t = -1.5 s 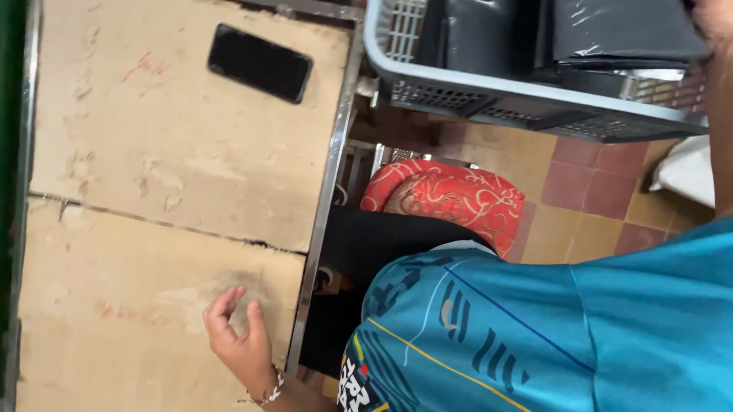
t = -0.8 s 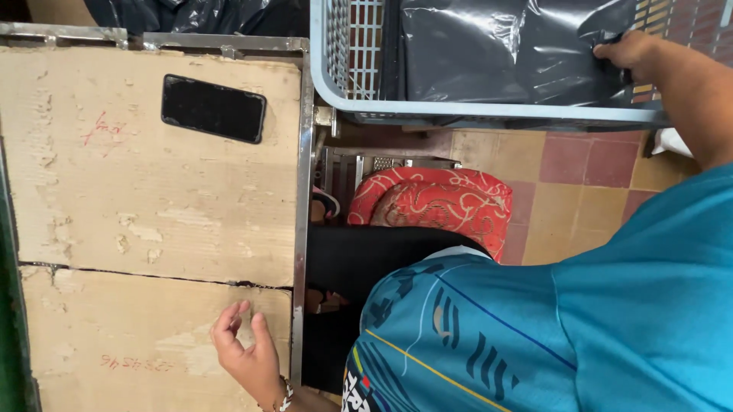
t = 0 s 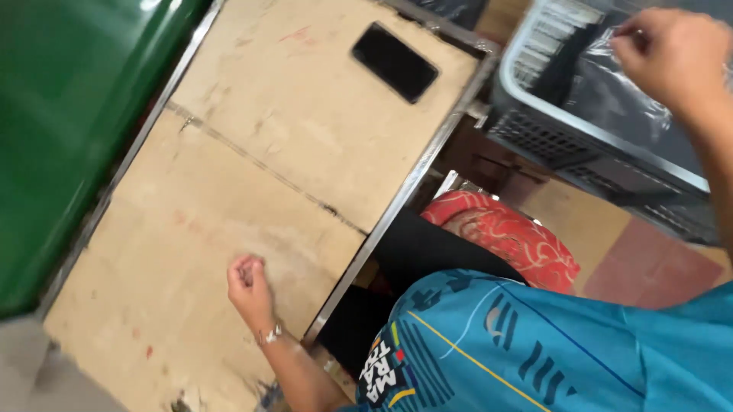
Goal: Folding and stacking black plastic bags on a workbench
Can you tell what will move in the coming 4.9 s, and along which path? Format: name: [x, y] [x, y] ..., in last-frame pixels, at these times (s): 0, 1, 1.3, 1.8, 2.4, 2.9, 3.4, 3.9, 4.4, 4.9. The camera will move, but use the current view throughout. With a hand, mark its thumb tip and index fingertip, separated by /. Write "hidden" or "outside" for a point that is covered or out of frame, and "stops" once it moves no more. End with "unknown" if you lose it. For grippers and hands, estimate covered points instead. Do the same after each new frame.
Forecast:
black smartphone: [395, 62] [393, 47] [406, 59] [419, 61] stops
black plastic bag: hidden hidden hidden hidden hidden outside [22, 210] [164, 386] [166, 319] [163, 309]
black plastic bag: hidden hidden hidden hidden hidden outside [159, 36] [234, 165] stops
left hand: [256, 265]/[250, 259] [243, 275]/[243, 274] [246, 276]/[245, 276] [249, 270]/[245, 271] [156, 239]/[157, 238] [57, 228]/[84, 211] [93, 268]/[107, 261] outside [65, 403]/outside [207, 396]/[212, 396]
right hand: [612, 48]/[618, 40] [376, 85]/[402, 24] [404, 109]/[426, 59] [317, 196]/[307, 160] [228, 120]/[233, 106] [169, 67]/[182, 78] [239, 103]/[241, 102] [253, 293]/[241, 281] [220, 237]/[210, 223] [272, 253]/[266, 233]

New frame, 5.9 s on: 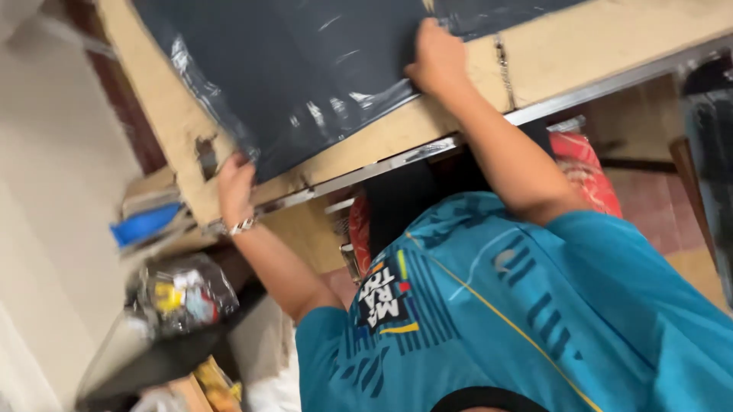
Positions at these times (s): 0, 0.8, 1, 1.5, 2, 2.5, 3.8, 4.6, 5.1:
black plastic bag: [292, 63] [318, 78] [321, 78] [301, 46] [285, 42] [272, 28] [337, 120] [273, 130] [251, 107]
black plastic bag: [504, 11] [504, 11] [504, 11] [504, 11] [504, 11] [504, 11] [504, 11] outside outside
left hand: [252, 165]/[254, 156] [270, 164]/[263, 176] [259, 160]/[259, 180] [270, 165]/[263, 174] [338, 60]/[304, 27] [264, 28]/[277, 12] [354, 191]/[347, 189] [235, 122]/[203, 101] [492, 30]/outside
right hand: [413, 71]/[430, 34] [434, 65]/[446, 48] [429, 54]/[442, 42] [437, 84]/[447, 69] outside outside [345, 202]/[339, 191] outside unknown

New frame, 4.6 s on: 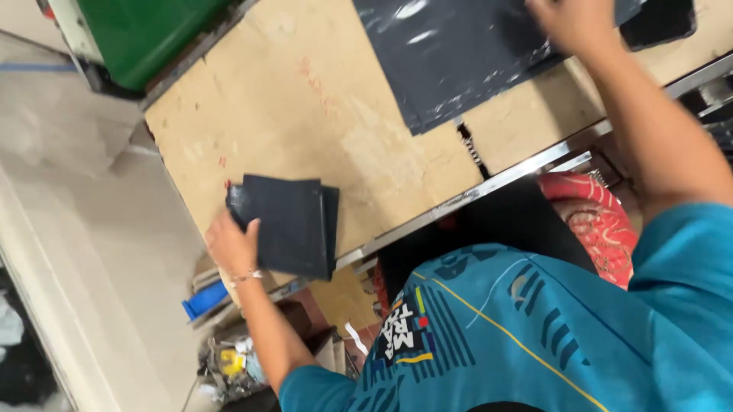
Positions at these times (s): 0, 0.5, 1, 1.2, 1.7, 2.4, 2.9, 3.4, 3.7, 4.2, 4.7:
black plastic bag: [284, 225] [259, 218] stops
black plastic bag: [464, 51] [472, 33] [398, 2] [431, 40] [435, 139] [414, 53] [426, 47] [437, 68] [435, 96] [425, 97] [479, 106]
left hand: [256, 222]/[229, 211] [451, 114]/[434, 72] [405, 99]/[396, 80] [357, 166]/[355, 142] [287, 240]/[292, 218] [325, 93]/[305, 91] [415, 64]/[396, 39] [278, 50]/[323, 42] [277, 87]/[302, 74] [377, 186]/[369, 175] [422, 101]/[433, 120]

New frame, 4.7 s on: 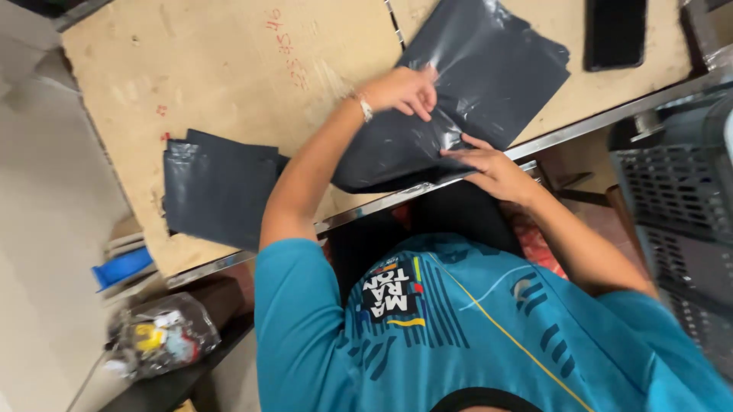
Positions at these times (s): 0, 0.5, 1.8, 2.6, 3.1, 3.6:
black plastic bag: [220, 190] [220, 190] [247, 183] [267, 226] [300, 183] hidden
black plastic bag: [464, 103] [486, 65] [416, 135] [230, 192] [225, 187] [255, 194]
left hand: [434, 83]/[437, 106] [426, 42]/[407, 43] [182, 186]/[178, 187] [167, 204]/[169, 202] [205, 167]/[163, 166] [220, 175]/[205, 171]
right hand: [462, 174]/[451, 170] [528, 107]/[507, 108] [443, 112]/[447, 95] [265, 192]/[256, 157] [265, 272]/[233, 255] [283, 192]/[276, 137]

